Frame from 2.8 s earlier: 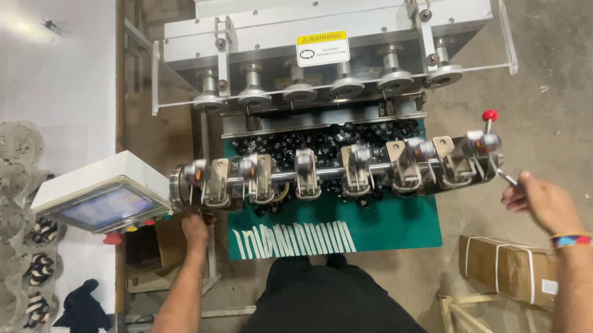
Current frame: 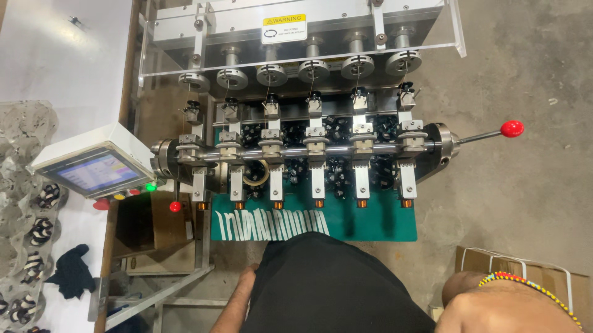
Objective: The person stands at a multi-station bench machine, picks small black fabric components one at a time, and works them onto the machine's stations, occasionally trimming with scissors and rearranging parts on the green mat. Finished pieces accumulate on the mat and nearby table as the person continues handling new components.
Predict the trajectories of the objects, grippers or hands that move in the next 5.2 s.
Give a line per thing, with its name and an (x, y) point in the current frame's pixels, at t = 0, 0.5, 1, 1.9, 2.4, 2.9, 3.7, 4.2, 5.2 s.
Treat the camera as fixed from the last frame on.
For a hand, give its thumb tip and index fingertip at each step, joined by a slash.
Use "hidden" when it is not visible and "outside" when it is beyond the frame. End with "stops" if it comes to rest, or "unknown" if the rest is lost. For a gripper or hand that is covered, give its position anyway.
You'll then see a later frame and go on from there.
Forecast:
black-handled scissors: hidden hidden hidden hidden (313, 235) (314, 254) (478, 109) (452, 115) (505, 131)
left hand: (266, 264)/(269, 261) (265, 260)/(271, 262) (262, 264)/(268, 263) (254, 255)/(261, 256) (237, 264)/(240, 269) (235, 258)/(234, 260) (410, 95)/(399, 101) (401, 90)/(393, 92) (393, 90)/(387, 90)

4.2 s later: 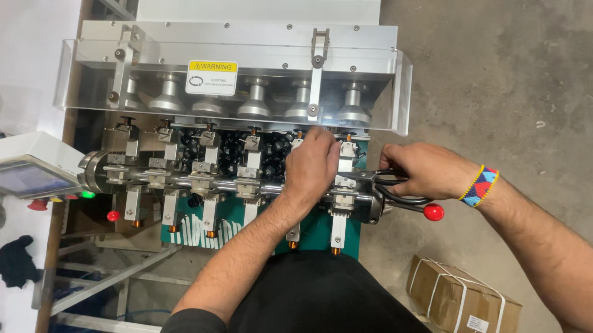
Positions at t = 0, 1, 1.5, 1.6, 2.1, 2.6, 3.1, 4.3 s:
black-handled scissors: (385, 182) (421, 219) (427, 234) (430, 235) (418, 240) (416, 248) (392, 220) (326, 205)
left hand: (340, 147)/(334, 146) (333, 145)/(327, 144) (346, 160)/(340, 155) (338, 161)/(332, 153) (345, 148)/(337, 151) (355, 162)/(350, 154) (325, 158)/(317, 154) (280, 154)/(275, 153)
right hand: (388, 192)/(386, 167) (427, 234)/(425, 209) (439, 250)/(432, 214) (441, 253)/(433, 214) (432, 257)/(426, 225) (431, 265)/(424, 234) (399, 238)/(398, 202) (331, 228)/(332, 188)

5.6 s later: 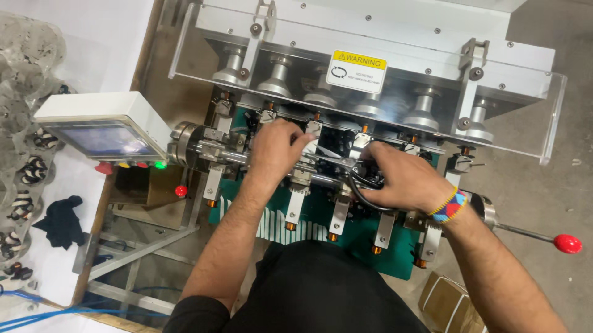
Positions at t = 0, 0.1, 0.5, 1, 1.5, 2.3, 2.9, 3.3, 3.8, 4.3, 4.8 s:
black-handled scissors: (352, 169) (337, 168) (357, 205) (311, 176) (262, 170) (202, 141) (274, 255) (369, 234) hidden hidden hidden
left hand: (312, 134)/(300, 136) (312, 139)/(301, 139) (316, 139)/(314, 140) (283, 129)/(275, 131) (257, 118)/(252, 118) (221, 121)/(213, 122) (237, 123)/(235, 122) (248, 126)/(243, 125) (393, 277)/(398, 265) (394, 262)/(386, 260) (402, 270)/(394, 269)
right hand: (357, 192)/(366, 158) (345, 185)/(351, 155) (366, 222)/(363, 192) (335, 203)/(337, 167) (293, 191)/(293, 166) (247, 164)/(258, 135) (304, 278)/(302, 261) (370, 242)/(379, 234) (360, 224)/(366, 212) (406, 293)/(406, 286) (412, 240)/(399, 244)

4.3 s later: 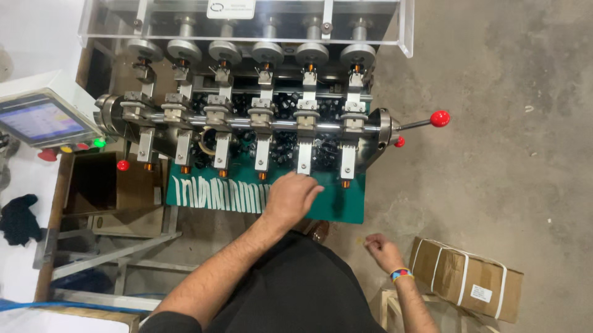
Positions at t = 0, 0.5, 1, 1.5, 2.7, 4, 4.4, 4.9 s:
copper-wound black bobbin: (346, 183) (344, 184) (236, 234) (201, 236) (231, 214) (197, 220) (207, 221) (265, 228)
white tape strip: hidden (275, 199) (275, 199) (275, 199) (275, 199) (231, 222) (237, 222) (274, 228)
left hand: (322, 189)/(315, 191) (343, 206)/(338, 209) (243, 243)/(256, 227) (220, 238)/(232, 227) (241, 223)/(237, 207) (202, 227)/(211, 215) (209, 233)/(218, 194) (268, 236)/(273, 224)
right hand: (361, 237)/(363, 232) (349, 178)/(340, 186) (276, 223)/(268, 245) (236, 230)/(238, 231) (247, 230)/(246, 224) (222, 222)/(226, 212) (228, 223)/(231, 217) (272, 224)/(275, 222)

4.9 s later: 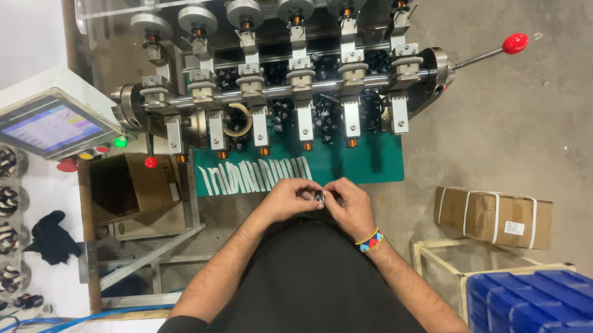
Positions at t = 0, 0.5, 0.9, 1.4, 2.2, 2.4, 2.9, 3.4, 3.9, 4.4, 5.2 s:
copper-wound black bobbin: (320, 197) (355, 178) (366, 156) stops
copper-wound black bobbin: (352, 142) (352, 142) (352, 142) (347, 148) (264, 196) (272, 196) (292, 175) (276, 189) (274, 183) (256, 184) (272, 194)
white tape strip: (321, 197) (356, 178) (366, 155) stops
white tape strip: (307, 167) (307, 167) (307, 167) (307, 167) (307, 167) (307, 167) (307, 167) (307, 167) (293, 202) (278, 195) (275, 193)
left hand: (319, 205)/(320, 193) (353, 171)/(336, 167) (345, 128)/(344, 125) (338, 165)/(339, 160) (268, 199)/(278, 187) (279, 204)/(283, 189) (295, 181)/(292, 168) (281, 196)/(273, 182) (279, 197)/(278, 174) (263, 192)/(266, 177) (268, 192)/(278, 187)
right hand: (325, 192)/(327, 189) (356, 181)/(358, 173) (361, 160)/(369, 150) (351, 145)/(341, 157) (285, 207)/(284, 211) (289, 197)/(291, 198) (300, 200)/(299, 204) (297, 156)/(298, 154) (286, 185)/(286, 173) (280, 211)/(280, 214) (287, 188)/(289, 178)

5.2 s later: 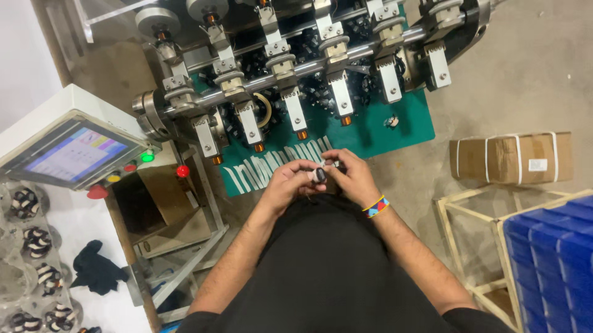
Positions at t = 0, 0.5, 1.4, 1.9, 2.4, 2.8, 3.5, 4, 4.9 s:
copper-wound black bobbin: (318, 175) (359, 159) (404, 131) (399, 122) stops
copper-wound black bobbin: (346, 120) (346, 120) (343, 119) (342, 118) (329, 174) (309, 155) (334, 150) (309, 175) (302, 163)
white tape strip: (316, 174) (360, 159) (404, 131) (399, 122) stops
white tape strip: (328, 143) (328, 143) (328, 143) (328, 143) (328, 143) (328, 143) (328, 143) (330, 150) (311, 172)
left hand: (311, 174)/(319, 167) (360, 169)/(355, 143) (347, 93)/(332, 90) (328, 133)/(329, 136) (326, 185)/(331, 159) (310, 164)/(315, 146) (335, 158)/(327, 142) (314, 183)/(301, 169) (308, 170)/(310, 151)
right hand: (329, 166)/(327, 156) (364, 152)/(363, 150) (396, 128)/(400, 121) (356, 125)/(345, 124) (337, 157)/(342, 180) (333, 179)/(326, 187) (340, 176)/(334, 176) (318, 139)/(316, 137) (340, 185)/(340, 186)

